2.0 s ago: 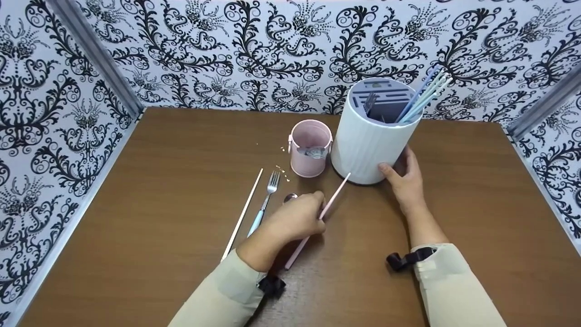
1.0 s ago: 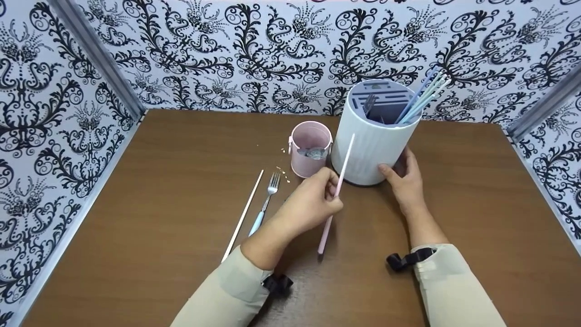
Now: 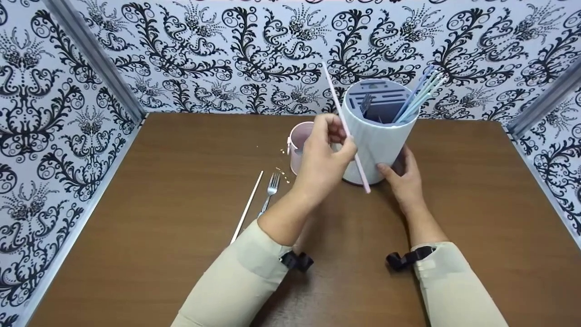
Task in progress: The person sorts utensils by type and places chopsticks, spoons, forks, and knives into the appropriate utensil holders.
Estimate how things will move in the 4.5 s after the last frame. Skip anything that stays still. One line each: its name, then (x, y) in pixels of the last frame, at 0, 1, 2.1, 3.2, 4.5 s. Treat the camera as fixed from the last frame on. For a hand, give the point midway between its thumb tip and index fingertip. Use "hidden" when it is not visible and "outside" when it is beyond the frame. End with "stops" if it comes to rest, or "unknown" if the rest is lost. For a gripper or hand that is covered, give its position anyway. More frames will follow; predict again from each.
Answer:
pink chopstick: (347, 130) (371, 76) (402, 79) (418, 81) hidden
left hand: (351, 136) (377, 88) (401, 92) (405, 101) (403, 103)

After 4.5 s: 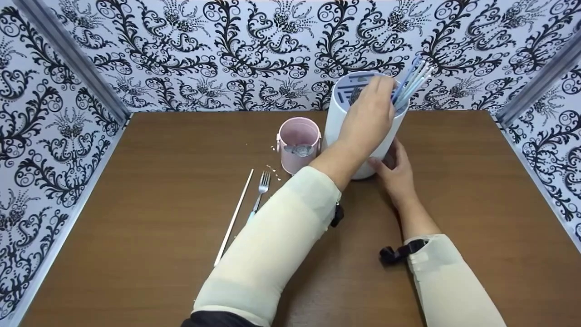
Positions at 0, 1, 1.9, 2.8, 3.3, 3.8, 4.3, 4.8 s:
left hand: (393, 95) (391, 113) (379, 143) (338, 185) (320, 185) (309, 185) (298, 195) (290, 204)

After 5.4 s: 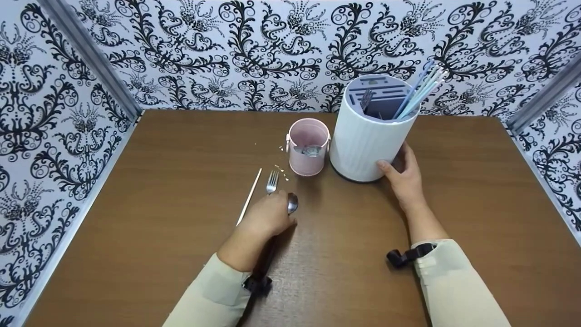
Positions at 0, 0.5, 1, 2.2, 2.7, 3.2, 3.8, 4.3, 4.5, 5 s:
metal spoon with dark handle: (291, 205) (291, 206) (293, 207) (292, 206) (289, 205) (288, 202) (284, 186) (269, 164) (263, 155) (257, 133)
left hand: (291, 215) (285, 224) (284, 227) (284, 226) (283, 224) (283, 218) (286, 200) (271, 181) (266, 175) (265, 150)
right hand: (392, 152) (391, 152) (391, 151) (391, 152) (391, 152) (398, 155) (379, 159) (342, 159) (329, 157) (320, 154)

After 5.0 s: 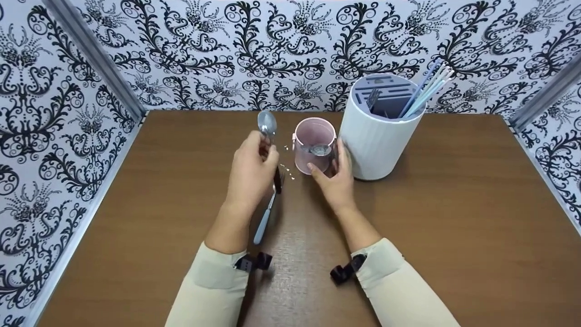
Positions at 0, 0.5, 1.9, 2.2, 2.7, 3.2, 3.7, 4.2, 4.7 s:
metal spoon with dark handle: (268, 133) (269, 112) (294, 131) (295, 133) (294, 135) (293, 137) (294, 138) (294, 139) (297, 142)
left hand: (273, 150) (277, 128) (301, 135) (301, 138) (302, 139) (300, 140) (303, 142) (299, 146) (287, 158)

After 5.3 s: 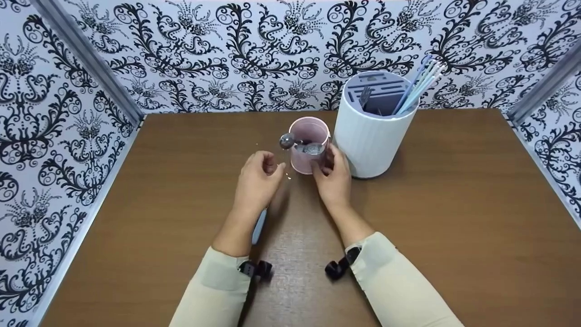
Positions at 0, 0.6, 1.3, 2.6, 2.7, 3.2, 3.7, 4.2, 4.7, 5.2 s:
fork with light blue handle: (261, 223) (261, 223) (261, 223) (272, 197) (272, 197) (274, 195) (274, 192) (270, 183) (269, 168) (272, 159)
left hand: (280, 165) (280, 182) (274, 191) (269, 217) (269, 216) (271, 212) (272, 204) (273, 186) (271, 175) (274, 165)
right hand: (323, 155) (337, 159) (398, 144) (391, 144) stops

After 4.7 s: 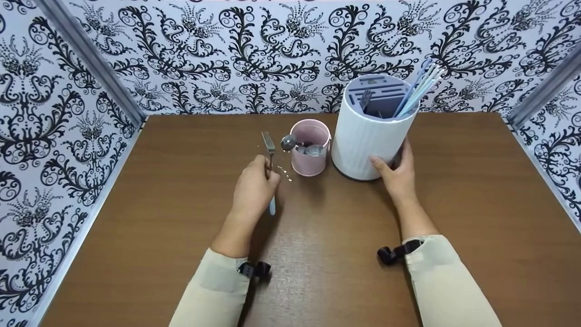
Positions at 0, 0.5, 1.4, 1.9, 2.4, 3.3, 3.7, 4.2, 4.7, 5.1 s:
fork with light blue handle: (271, 170) (273, 160) (311, 119) (341, 88) (362, 84) (366, 96) (365, 98) (362, 99) (387, 96) (387, 96)
left hand: (272, 176) (275, 167) (314, 123) (345, 100) (367, 94) (370, 107) (369, 108) (370, 111) (371, 111) (368, 115)

